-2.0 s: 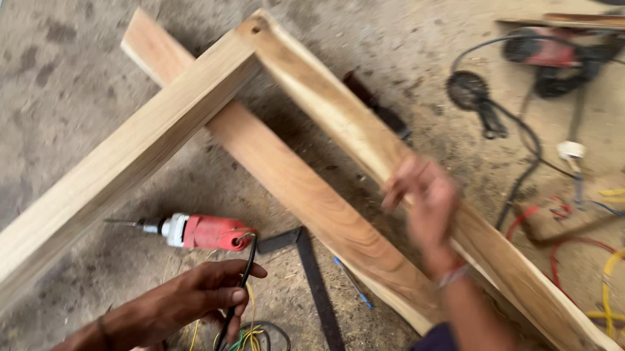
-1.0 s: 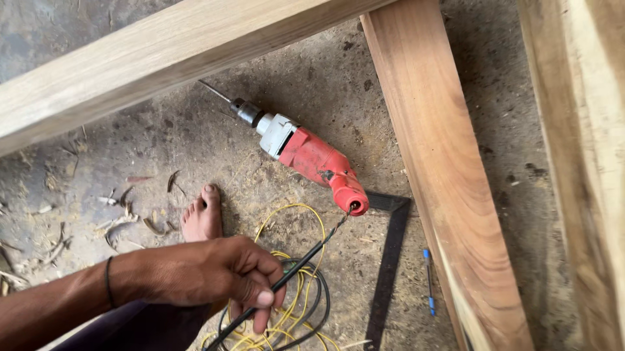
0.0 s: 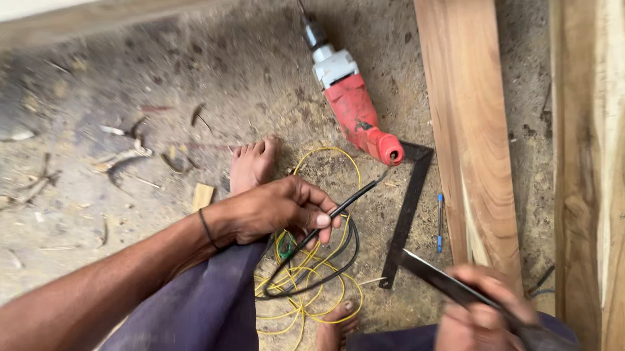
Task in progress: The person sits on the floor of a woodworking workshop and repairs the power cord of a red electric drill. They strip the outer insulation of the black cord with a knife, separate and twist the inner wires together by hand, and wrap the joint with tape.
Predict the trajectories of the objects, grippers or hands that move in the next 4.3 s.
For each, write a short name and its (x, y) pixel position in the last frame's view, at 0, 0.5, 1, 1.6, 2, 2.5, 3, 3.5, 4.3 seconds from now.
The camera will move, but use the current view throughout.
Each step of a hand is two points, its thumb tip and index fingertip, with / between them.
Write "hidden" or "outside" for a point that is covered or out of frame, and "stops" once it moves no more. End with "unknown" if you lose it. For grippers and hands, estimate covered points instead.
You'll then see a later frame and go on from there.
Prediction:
black power cord: (327, 218) (332, 207) (351, 218) (352, 219) (351, 219) (346, 216) (342, 215) (340, 208) (339, 203)
wooden-handled chisel: (493, 307) (436, 275) (427, 283) (412, 280) (404, 283) (396, 288) (392, 289) stops
left hand: (330, 219)/(336, 224) (330, 216)/(332, 215) (345, 230)/(339, 231) (349, 233)/(338, 238) (346, 227)/(339, 238) (338, 222)/(332, 238) (338, 217)/(326, 239) (334, 208)/(330, 232) (335, 211)/(333, 217)
right hand: (478, 304)/(478, 287) (445, 279)/(449, 263) (418, 273)/(408, 254) (398, 265)/(402, 245) (391, 262)/(396, 241) (377, 260)/(382, 242) (374, 257)/(379, 238) (371, 249)/(376, 232) (368, 243)/(375, 227)

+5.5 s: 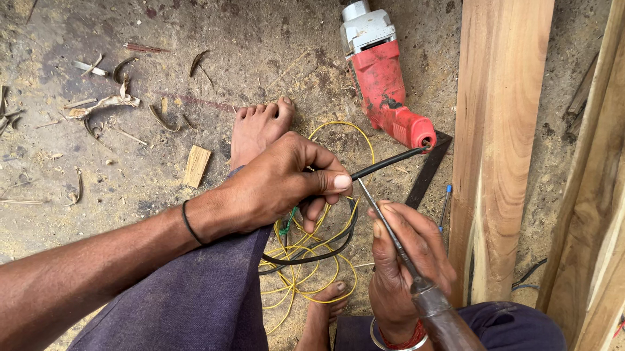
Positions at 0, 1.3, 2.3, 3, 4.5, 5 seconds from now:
wooden-handled chisel: (420, 283) (479, 273) (452, 276) (430, 283) (451, 217) (377, 213)
left hand: (349, 182)/(337, 201) (336, 169)/(346, 190) (344, 168)/(347, 192) (349, 176)/(338, 194) (350, 190)/(344, 178) (355, 187)/(357, 175)
right hand: (378, 224)/(388, 206) (405, 216)/(409, 200) (390, 217)/(395, 198) (385, 217)/(391, 201) (411, 210)/(401, 202) (395, 199)/(395, 201)

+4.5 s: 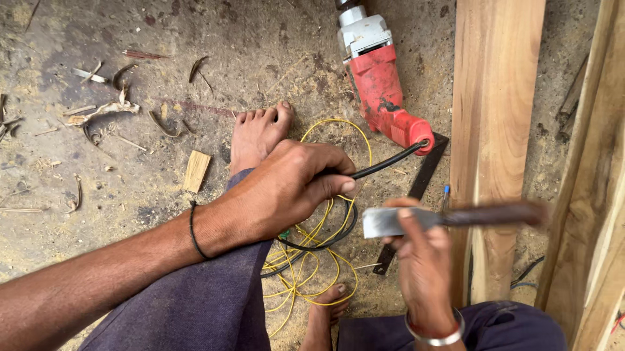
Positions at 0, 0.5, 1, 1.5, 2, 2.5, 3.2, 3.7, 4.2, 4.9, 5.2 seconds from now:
black power cord: (358, 175) (363, 179) (367, 175) (369, 170) (369, 168) (369, 165) (372, 165) (382, 146) (369, 158) (371, 167) (371, 169)
wooden-handled chisel: (451, 217) (378, 214) stops
left hand: (351, 192)/(344, 181) (355, 190)/(357, 178) (360, 184)/(357, 177) (358, 170)/(370, 175) (358, 164)/(366, 183) (359, 160)/(360, 180) (361, 156)/(355, 175) (369, 149)/(380, 148) (356, 165)/(365, 149) (359, 160)/(368, 173) (362, 160)/(367, 178)
right hand: (410, 211)/(400, 203) (393, 200)/(394, 202) (375, 182)/(381, 159) (375, 167)/(377, 157) (377, 171)/(378, 164) (380, 177)/(382, 165) (380, 177)/(382, 167) (381, 157)/(393, 140) (374, 161)/(381, 146) (376, 165)/(378, 159) (379, 165)/(378, 156)

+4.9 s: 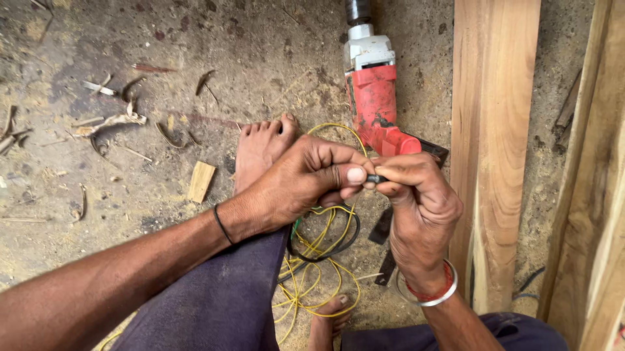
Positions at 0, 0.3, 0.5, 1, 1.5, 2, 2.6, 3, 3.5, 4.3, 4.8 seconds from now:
black power cord: (374, 178) (374, 180) (378, 168) (373, 182) (379, 190) (359, 247) (381, 280) (364, 259) (351, 261) (351, 264) (337, 272)
left hand: (363, 171)/(371, 185) (365, 171)/(370, 189) (364, 163)/(361, 180) (364, 181)/(349, 190) (373, 182)/(378, 201) (365, 252)/(360, 261) (371, 211)/(347, 232) (371, 227)/(363, 232) (358, 223)/(368, 231) (351, 224)/(359, 228) (343, 230)/(342, 235)
right hand: (379, 177)/(381, 171) (383, 177)/(381, 168) (380, 173)/(390, 154) (378, 178)/(380, 167) (383, 186)/(386, 178) (410, 227)/(404, 221) (395, 268)/(370, 253) (361, 269)/(355, 267) (352, 280)/(333, 284) (365, 277)/(336, 278) (339, 270)/(325, 274)

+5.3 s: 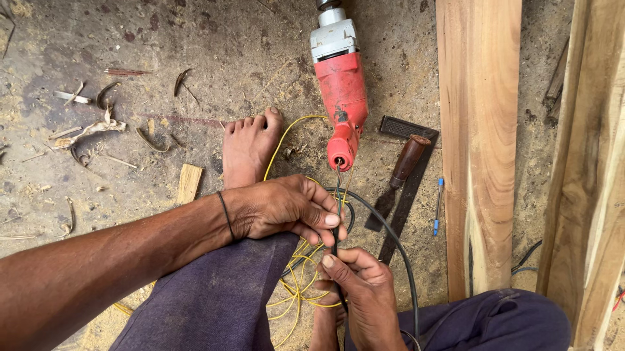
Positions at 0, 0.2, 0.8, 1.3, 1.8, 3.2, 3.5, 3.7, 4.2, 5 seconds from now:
black power cord: (335, 253) (338, 251) (328, 256) (329, 258) (309, 255) (299, 257) (298, 257) (299, 257) (309, 263) (311, 261)
left hand: (337, 219)/(339, 225) (336, 217)/(343, 222) (328, 212)/(338, 220) (331, 216)/(337, 221) (331, 217)/(335, 224) (323, 210)/(329, 221) (322, 210)/(330, 221) (324, 226)/(322, 216) (323, 217)/(329, 226) (330, 212)/(335, 215)
right hand: (332, 258)/(326, 257) (330, 258)/(332, 256) (331, 261)/(312, 266) (327, 270)/(318, 280) (299, 272)/(304, 276) (293, 270)/(283, 269) (291, 268)/(285, 270) (292, 260)/(289, 260) (291, 288)/(297, 281) (307, 270)/(298, 277)

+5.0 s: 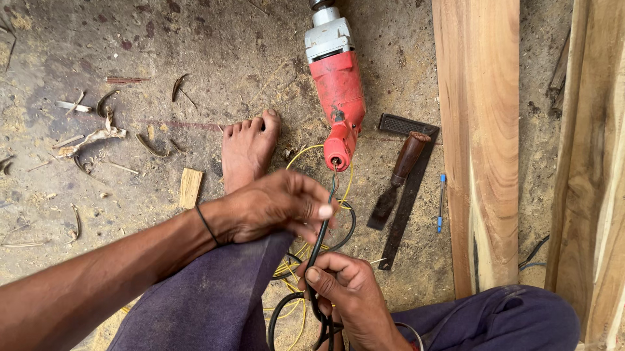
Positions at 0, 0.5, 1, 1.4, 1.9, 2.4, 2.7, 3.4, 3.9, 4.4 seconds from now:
black power cord: (312, 261) (306, 258) (307, 256) (319, 258) (327, 262) (346, 264) (360, 256) (376, 260) (397, 252) (365, 262)
left hand: (330, 212)/(336, 215) (333, 202)/(317, 204) (335, 187)/(321, 195) (337, 186)/(334, 198) (322, 168)/(320, 156) (330, 166)/(322, 152) (325, 167)/(332, 155) (334, 176)/(337, 160) (343, 169)/(348, 158) (334, 179)/(343, 163)
right hand: (309, 271)/(300, 278) (302, 271)/(303, 281) (303, 268)/(303, 275) (316, 271)/(315, 274) (324, 272)/(323, 278) (346, 276)/(339, 283) (361, 271)/(350, 277) (381, 273)/(367, 274) (406, 260)/(385, 255) (368, 274)/(355, 272)

